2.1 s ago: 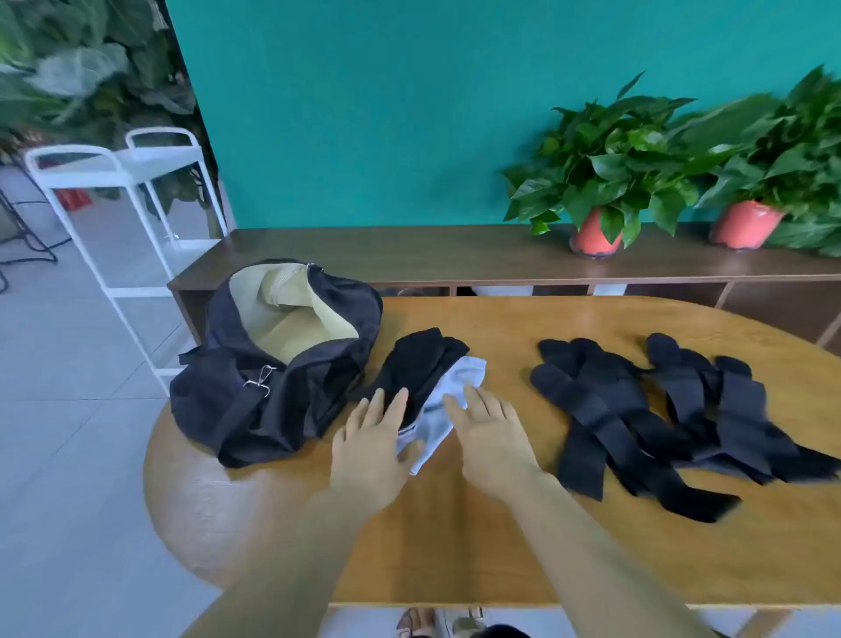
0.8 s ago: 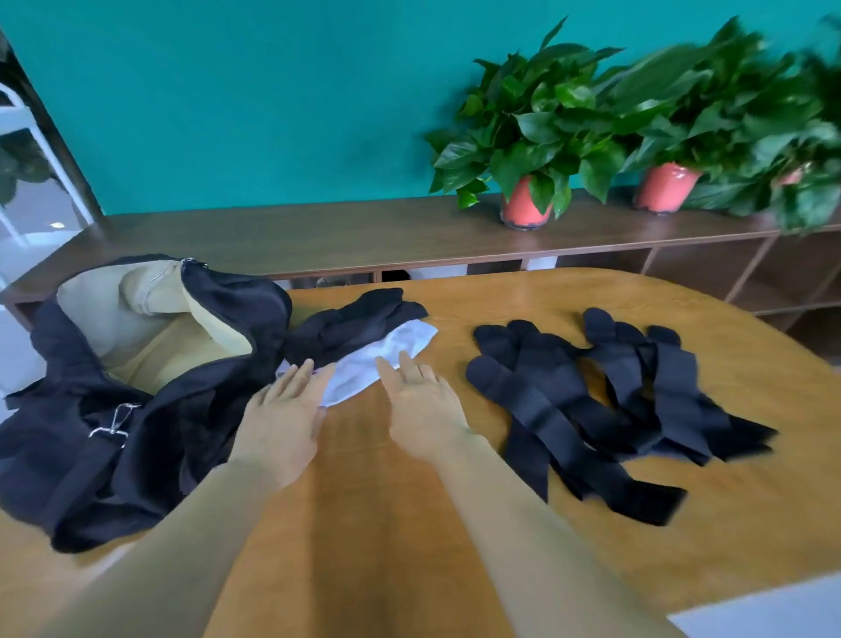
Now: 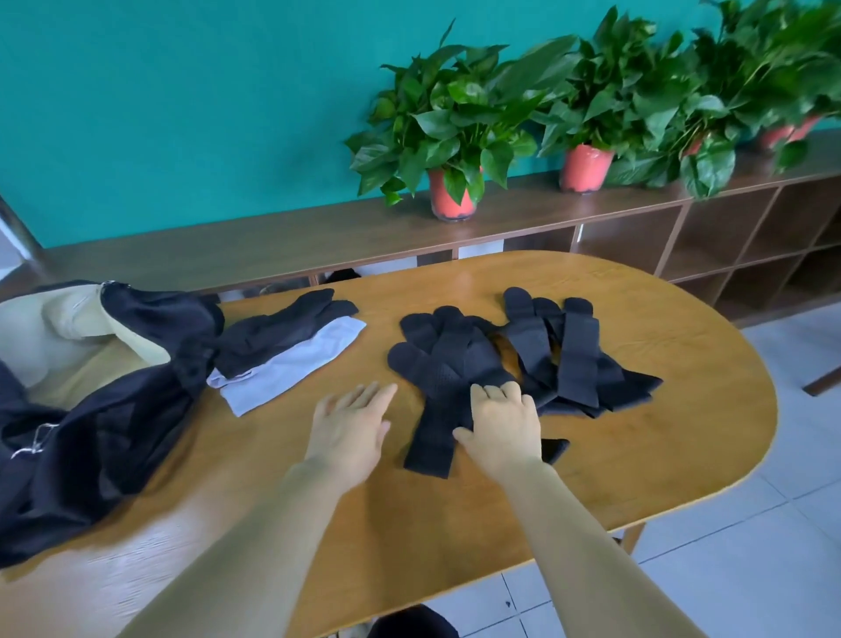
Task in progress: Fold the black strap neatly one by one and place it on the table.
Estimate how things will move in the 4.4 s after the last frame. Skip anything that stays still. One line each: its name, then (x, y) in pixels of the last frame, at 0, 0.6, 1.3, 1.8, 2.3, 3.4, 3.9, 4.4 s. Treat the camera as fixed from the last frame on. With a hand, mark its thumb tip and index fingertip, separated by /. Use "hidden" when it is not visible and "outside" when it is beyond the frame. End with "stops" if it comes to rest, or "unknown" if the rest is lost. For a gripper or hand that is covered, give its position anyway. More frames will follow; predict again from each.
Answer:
black elastic strap: (456, 393) (421, 409) (348, 465) (311, 475) (304, 491) (329, 489) (327, 478) (323, 489)
left hand: (382, 408)/(390, 372) (338, 425)/(345, 386) (347, 489)/(337, 427) (317, 514)/(312, 440) (305, 568)/(310, 526) (316, 596)/(337, 534) (269, 579)/(320, 524) (320, 553)/(300, 510)
right hand: (454, 417)/(472, 389) (414, 422)/(440, 404) (388, 453)/(393, 429) (375, 457)/(378, 443) (321, 530)/(312, 518) (332, 445)/(347, 449) (370, 476)/(329, 458) (356, 560)/(347, 535)

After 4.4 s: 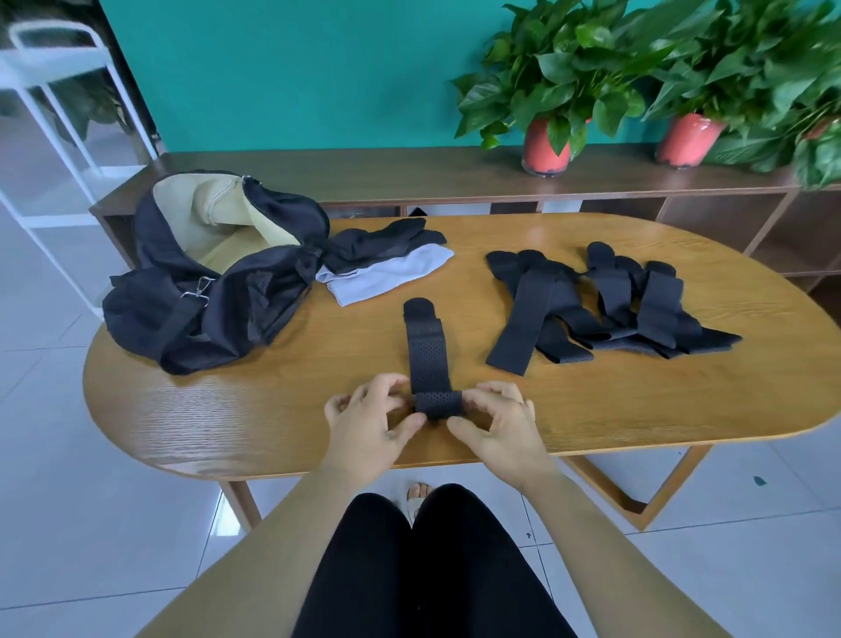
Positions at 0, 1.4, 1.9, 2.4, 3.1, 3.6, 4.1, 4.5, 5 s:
black elastic strap: (428, 362) (428, 380) (424, 368) (414, 359) (412, 358) (419, 379) (415, 366) stops
left hand: (423, 408)/(407, 375) (423, 440)/(428, 402) (418, 415)/(421, 396) (399, 384)/(400, 402) (399, 400)/(412, 381) (412, 420)/(414, 399) (395, 383)/(393, 407) (397, 384)/(394, 374) (400, 391)/(410, 375)
right hand: (452, 418)/(445, 400) (460, 448)/(447, 425) (451, 412)/(439, 395) (443, 391)/(443, 395) (436, 397)/(433, 383) (445, 432)/(431, 411) (437, 384)/(442, 398) (432, 384)/(436, 377) (431, 396)/(430, 386)

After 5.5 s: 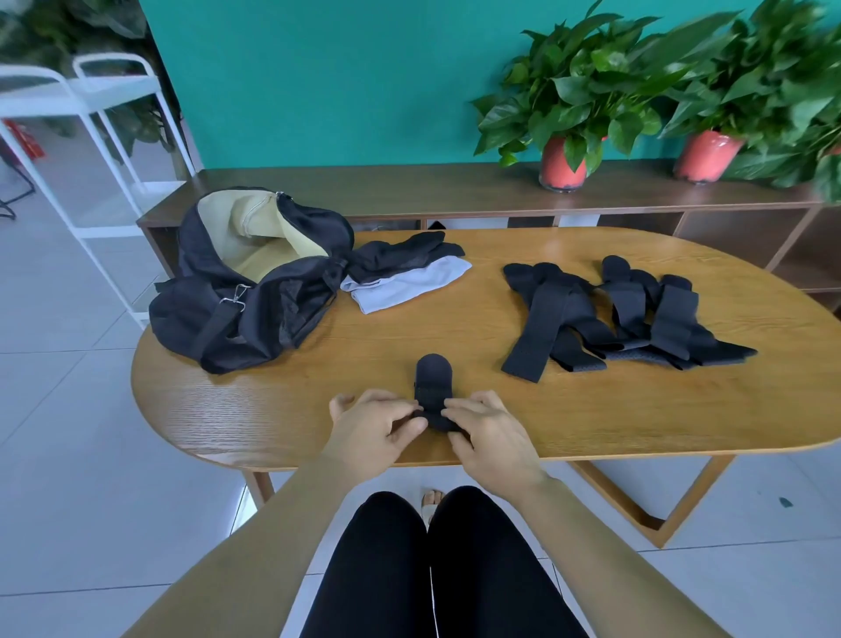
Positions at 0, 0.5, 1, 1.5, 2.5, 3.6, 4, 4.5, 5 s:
black elastic strap: (434, 392) (431, 388) (431, 389) (423, 385) (284, 378) stops
black elastic strap: (540, 329) (540, 329) (540, 329) (540, 329) (540, 329) (544, 321) (501, 335) (480, 347) (474, 351)
left hand: (423, 413)/(424, 413) (404, 389)/(400, 416) (412, 381)/(414, 383) (384, 430)/(414, 403) (252, 406)/(277, 372) (499, 375)/(539, 351) (462, 390)/(503, 375) (459, 370)/(488, 358) (471, 394)/(483, 380)
right hand: (456, 429)/(442, 408) (451, 389)/(454, 403) (450, 382)/(453, 376) (445, 401)/(429, 388) (324, 388)/(283, 365) (565, 356)/(561, 356) (571, 363)/(565, 348) (539, 345)/(531, 326) (481, 356)/(474, 345)

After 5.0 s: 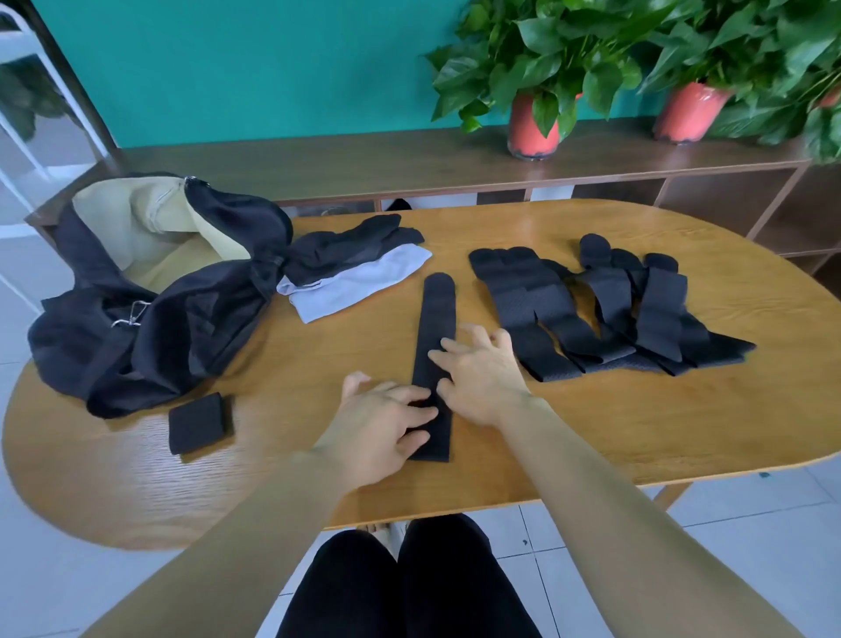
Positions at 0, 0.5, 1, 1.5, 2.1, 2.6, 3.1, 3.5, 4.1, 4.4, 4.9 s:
black elastic strap: (434, 364) (415, 382) (413, 381) (412, 381) (413, 366) (413, 365) (415, 364) (413, 380) (406, 373) (405, 371) (400, 390)
left hand: (428, 424)/(444, 403) (414, 453)/(426, 432) (369, 409)/(398, 387) (395, 463)/(405, 405) (394, 408)/(383, 430) (404, 396)/(383, 423) (416, 422)/(414, 388) (397, 431)/(407, 418) (398, 403)/(387, 429) (398, 405)/(395, 390) (402, 460)/(401, 417)
right hand: (440, 373)/(434, 357) (408, 359)/(398, 335) (439, 345)/(404, 319) (462, 472)/(430, 403) (434, 398)/(439, 383) (439, 397)/(439, 391) (434, 408)/(437, 390) (441, 439)/(433, 416) (436, 409)/(436, 400) (431, 416)/(431, 398) (434, 465)/(422, 429)

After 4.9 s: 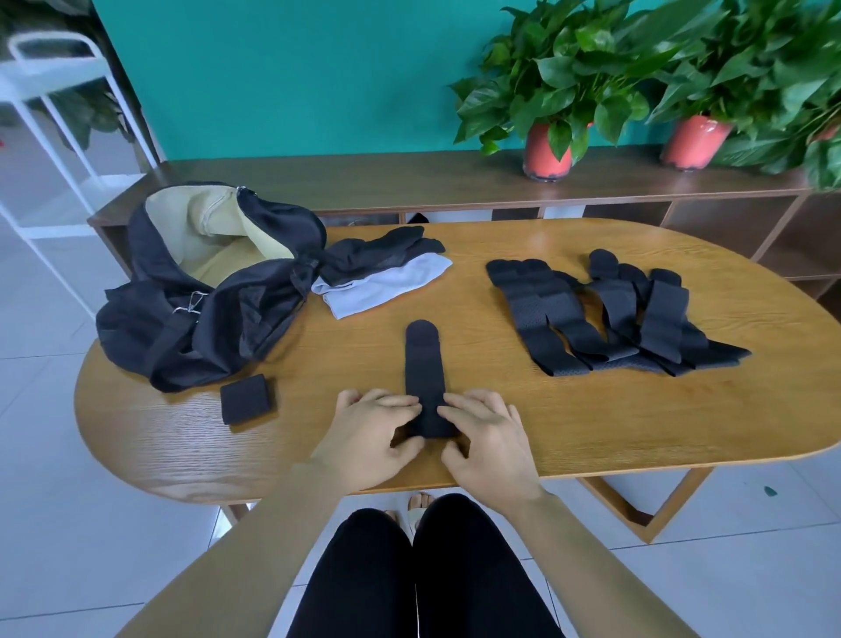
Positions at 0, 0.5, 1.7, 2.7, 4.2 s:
black elastic strap: (424, 379) (416, 375) (414, 396) (408, 390) (259, 377)
left hand: (428, 435)/(424, 402) (402, 406)/(389, 427) (399, 432)/(411, 403) (392, 386)/(383, 403) (243, 426)/(251, 375)
right hand: (455, 444)/(444, 413) (443, 400)/(443, 409) (440, 443)/(430, 408) (428, 379)/(431, 389) (293, 398)/(258, 383)

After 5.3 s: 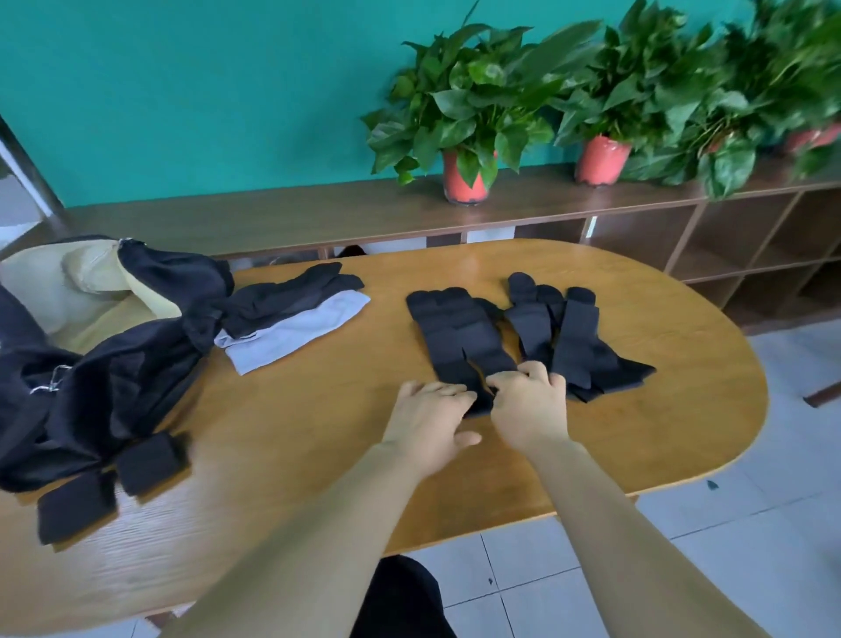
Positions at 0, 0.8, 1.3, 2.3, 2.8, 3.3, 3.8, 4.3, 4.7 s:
black elastic strap: (444, 350) (376, 401) (360, 410) (372, 422) (373, 424) (364, 421) (364, 407) stops
left hand: (478, 422)/(476, 382) (363, 488)/(374, 490) (372, 464)/(376, 438) (372, 502)/(373, 457) (371, 499)/(374, 455) (347, 530)/(358, 457) (348, 458)/(337, 422) (354, 462)/(355, 434) (364, 473)/(366, 435)
right hand: (506, 397)/(489, 385) (501, 400)/(484, 394) (409, 425)/(393, 416) (370, 396)/(365, 387) (377, 383)/(364, 368) (406, 490)/(360, 444) (380, 456)/(386, 434) (382, 458)/(395, 429) (382, 465)/(389, 445)

